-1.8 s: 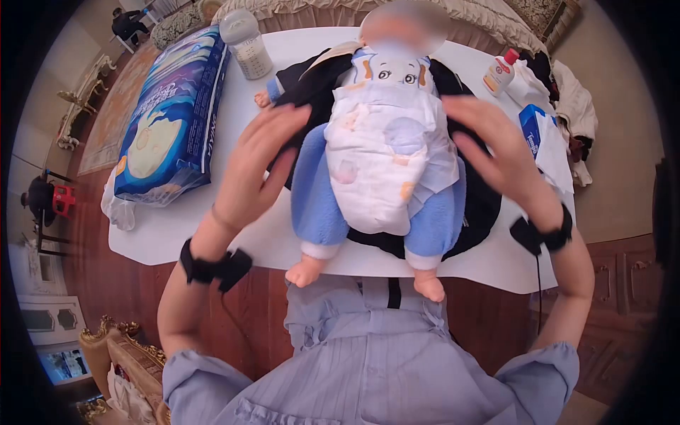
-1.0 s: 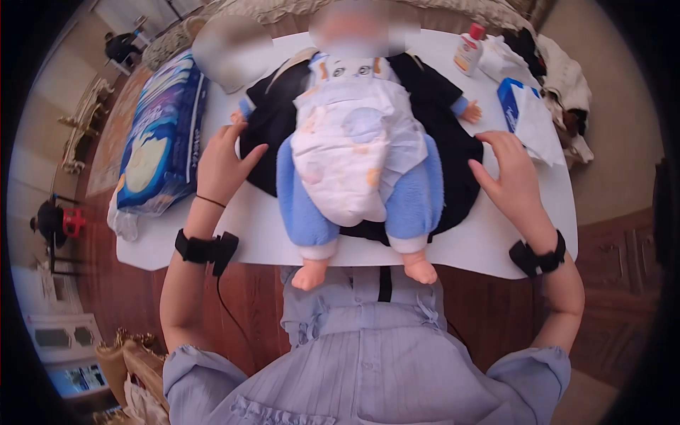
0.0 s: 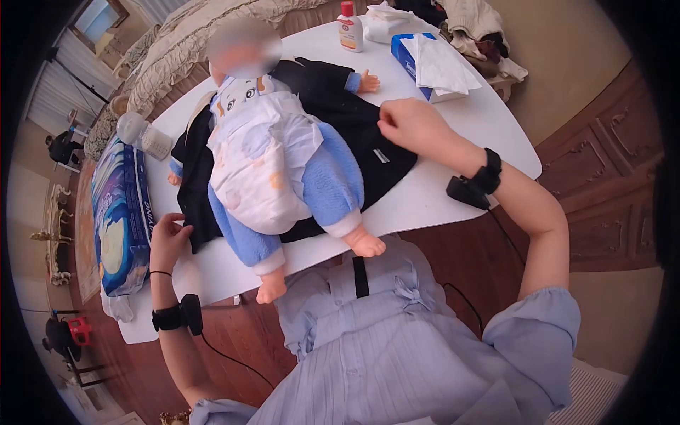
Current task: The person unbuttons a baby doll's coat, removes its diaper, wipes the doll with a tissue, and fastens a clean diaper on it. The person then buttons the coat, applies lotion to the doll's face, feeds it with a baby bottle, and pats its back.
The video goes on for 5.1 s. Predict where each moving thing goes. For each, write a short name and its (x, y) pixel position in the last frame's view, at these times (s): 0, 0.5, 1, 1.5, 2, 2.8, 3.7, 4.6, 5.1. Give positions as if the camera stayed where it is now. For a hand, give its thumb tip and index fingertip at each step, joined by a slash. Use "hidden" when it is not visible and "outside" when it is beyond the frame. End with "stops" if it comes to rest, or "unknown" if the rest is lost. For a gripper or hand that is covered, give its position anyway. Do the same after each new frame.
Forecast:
black buttoned doll coat: (356, 133) (356, 138) (344, 130) (289, 165) (305, 148) (308, 142) (289, 139) (292, 145) (289, 145)
left hand: (187, 227)/(183, 222) (183, 221)/(181, 229) (141, 216)/(139, 220) (308, 323)/(319, 301) (221, 86)/(209, 100) (220, 96)/(211, 110) (222, 76)/(225, 77) stops
right hand: (384, 126)/(391, 121) (390, 122)/(398, 117) (420, 85)/(413, 85) (357, 240)/(359, 233) (256, 72)/(269, 71) (263, 74)/(273, 78) (228, 70)/(236, 74) stops

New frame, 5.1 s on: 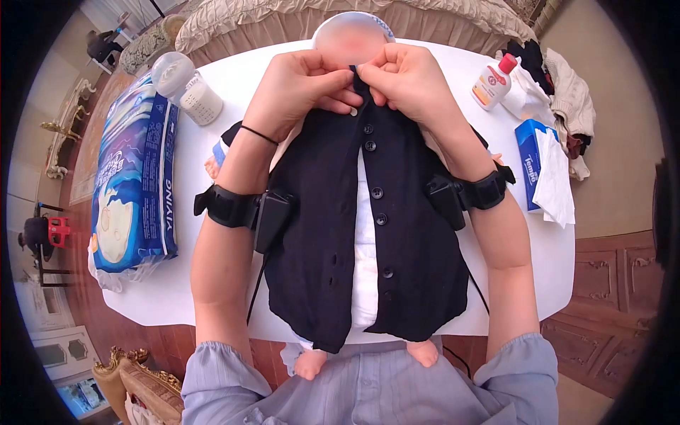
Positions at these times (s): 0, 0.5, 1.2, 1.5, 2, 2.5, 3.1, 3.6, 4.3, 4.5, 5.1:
left hand: (350, 72)/(352, 74) (350, 75)/(348, 72) (354, 77)/(351, 72) (348, 71)/(350, 72) (348, 79)/(346, 78) (352, 84)/(347, 81) (348, 83)/(344, 83) (340, 83)/(337, 79) (347, 72)/(346, 73) (367, 95)/(337, 90) (326, 93)/(333, 91)
right hand: (364, 72)/(365, 81) (357, 70)/(354, 81) (359, 70)/(359, 81) (363, 69)/(359, 78) (358, 64)/(357, 81) (363, 77)/(362, 94) (362, 79)/(359, 90) (356, 79)/(354, 88) (357, 68)/(354, 77) (368, 60)/(360, 70) (359, 91)/(371, 91)

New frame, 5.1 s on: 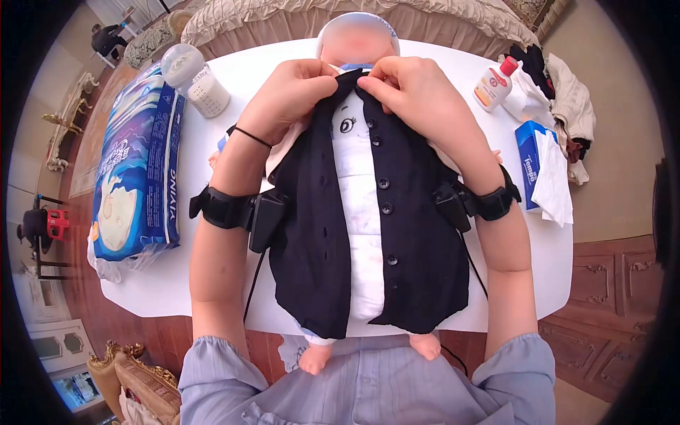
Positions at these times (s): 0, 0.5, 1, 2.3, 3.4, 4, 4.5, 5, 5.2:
black buttoned doll coat: (395, 197) (394, 198) (394, 197) (390, 192) (397, 212) (398, 215) (398, 215) (394, 215) (392, 214)
left hand: (335, 88)/(341, 87) (344, 84)/(344, 85) (347, 78)/(349, 80) (352, 86)/(350, 73) (340, 124)/(335, 125) (353, 124)/(351, 117) (354, 122)/(356, 114) (358, 125)/(359, 106) (362, 128)/(362, 109)
right hand: (366, 87)/(377, 87) (366, 96)/(374, 95) (366, 85)/(372, 95) (366, 73)/(367, 85) (372, 130)/(387, 124) (366, 122)/(375, 129) (371, 122)/(380, 132) (369, 111)/(369, 122) (364, 118)/(365, 126)

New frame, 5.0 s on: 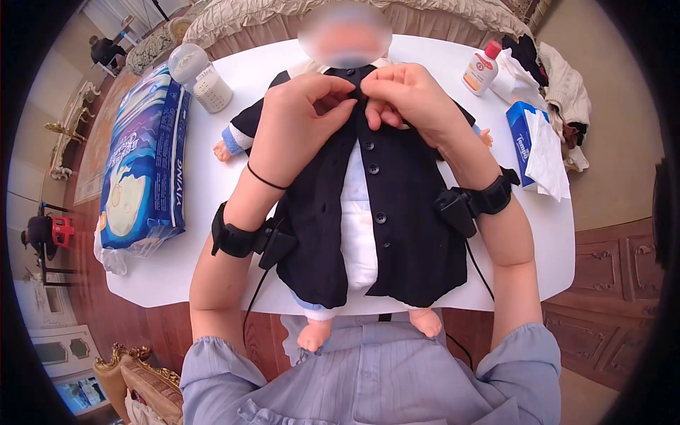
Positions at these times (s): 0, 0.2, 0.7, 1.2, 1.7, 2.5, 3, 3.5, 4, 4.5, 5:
left hand: (348, 102)/(348, 86) (351, 104)/(350, 88) (362, 127)/(337, 123) (345, 130)/(339, 129) (338, 125)/(338, 120) (343, 117)/(349, 109) (351, 116)/(350, 100) (350, 116)/(347, 99) (357, 114)/(352, 101) (349, 105)/(347, 104) (345, 113)/(343, 106)
right hand: (357, 88)/(358, 99) (352, 96)/(354, 104) (372, 78)/(366, 86) (363, 119)/(370, 113) (363, 122)/(368, 125) (363, 116)/(368, 123) (364, 108)/(363, 117) (367, 109)/(363, 117) (363, 105)/(359, 111) stops

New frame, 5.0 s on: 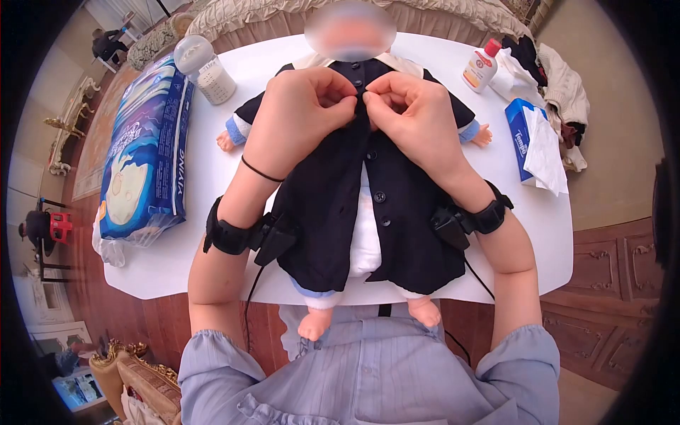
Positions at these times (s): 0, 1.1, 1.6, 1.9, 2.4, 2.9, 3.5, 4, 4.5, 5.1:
black buttoned doll coat: (380, 170) (390, 181) (389, 189) (389, 194) (387, 193) (387, 194) (387, 194) (387, 199) (365, 190) (382, 187)
left hand: (350, 102)/(348, 95) (379, 129)/(351, 127) (325, 132)/(325, 131) (331, 137)/(331, 135) (332, 134)/(331, 130) (328, 136)/(329, 133) (339, 144)/(338, 139) (347, 145)/(347, 138) (361, 151)/(354, 134) (364, 147)/(359, 126)
right hand: (369, 97)/(366, 100) (392, 102)/(395, 103) (361, 134)/(372, 123) (367, 155)/(374, 142) (361, 142)/(369, 143) (366, 152)/(375, 141) (361, 150)/(373, 154) (362, 141)/(376, 152) (370, 136)/(372, 146) (375, 132)/(373, 135)

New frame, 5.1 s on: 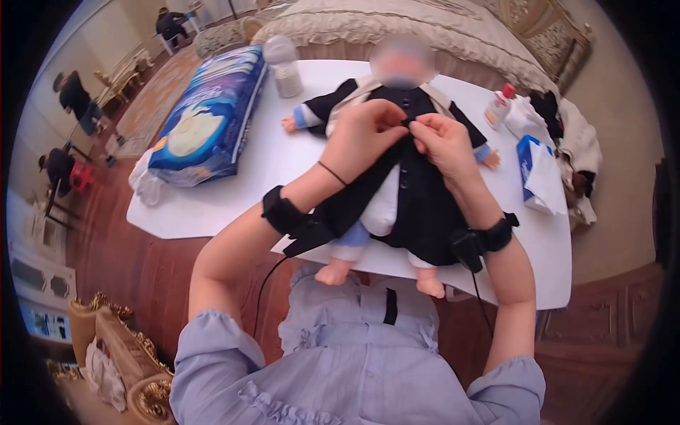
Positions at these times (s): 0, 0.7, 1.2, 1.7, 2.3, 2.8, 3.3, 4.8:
left hand: (402, 132)/(400, 119) (400, 117)/(399, 122) (387, 153)/(385, 151) (385, 143)/(386, 140) (386, 139)/(390, 137) (382, 151)/(387, 148) (382, 150)/(387, 147) (399, 151)/(399, 139)
right hand: (411, 124)/(408, 128) (411, 124)/(407, 128) (410, 145)/(413, 147) (403, 154)/(409, 157) (406, 141)/(409, 148) (400, 156)/(405, 157) (400, 148)/(407, 157) (410, 144)/(406, 150)

